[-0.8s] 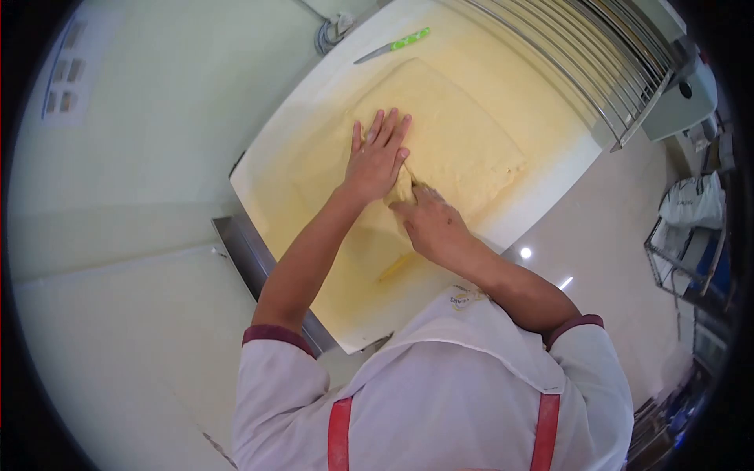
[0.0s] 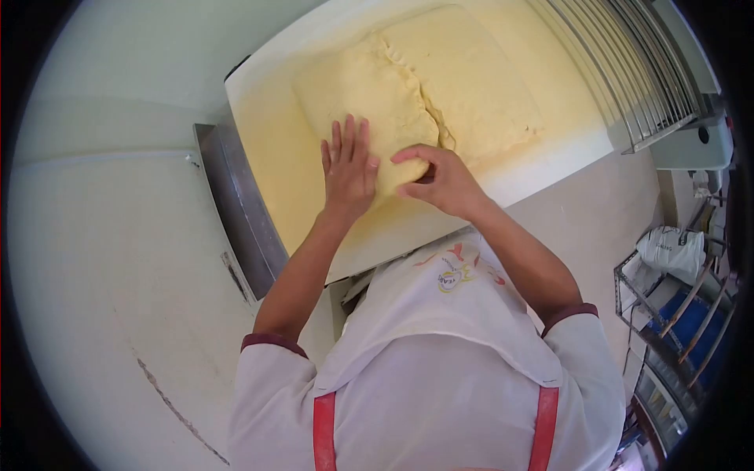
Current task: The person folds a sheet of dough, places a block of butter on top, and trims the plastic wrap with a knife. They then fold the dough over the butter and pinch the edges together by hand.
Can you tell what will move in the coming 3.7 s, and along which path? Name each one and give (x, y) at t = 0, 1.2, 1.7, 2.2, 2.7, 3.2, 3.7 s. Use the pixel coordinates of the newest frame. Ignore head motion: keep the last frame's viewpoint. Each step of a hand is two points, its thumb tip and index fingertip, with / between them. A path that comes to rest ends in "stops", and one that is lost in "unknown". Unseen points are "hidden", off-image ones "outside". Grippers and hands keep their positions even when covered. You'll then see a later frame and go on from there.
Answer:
pale yellow dough sheet: (415, 100) (401, 105) (406, 109) (406, 112) (398, 117) (398, 122) (391, 125)
left hand: (374, 154)/(359, 120) (438, 191)/(438, 194) (443, 169)/(451, 171) (428, 180)/(435, 180) (403, 185)/(412, 185) (393, 191)/(402, 192) (378, 201)/(390, 204)
right hand: (403, 192)/(396, 161) (458, 170)/(451, 161) (455, 168)/(461, 162) (451, 166)/(456, 162) (437, 180)/(440, 170) (417, 190)/(418, 182) (404, 187)/(406, 187)

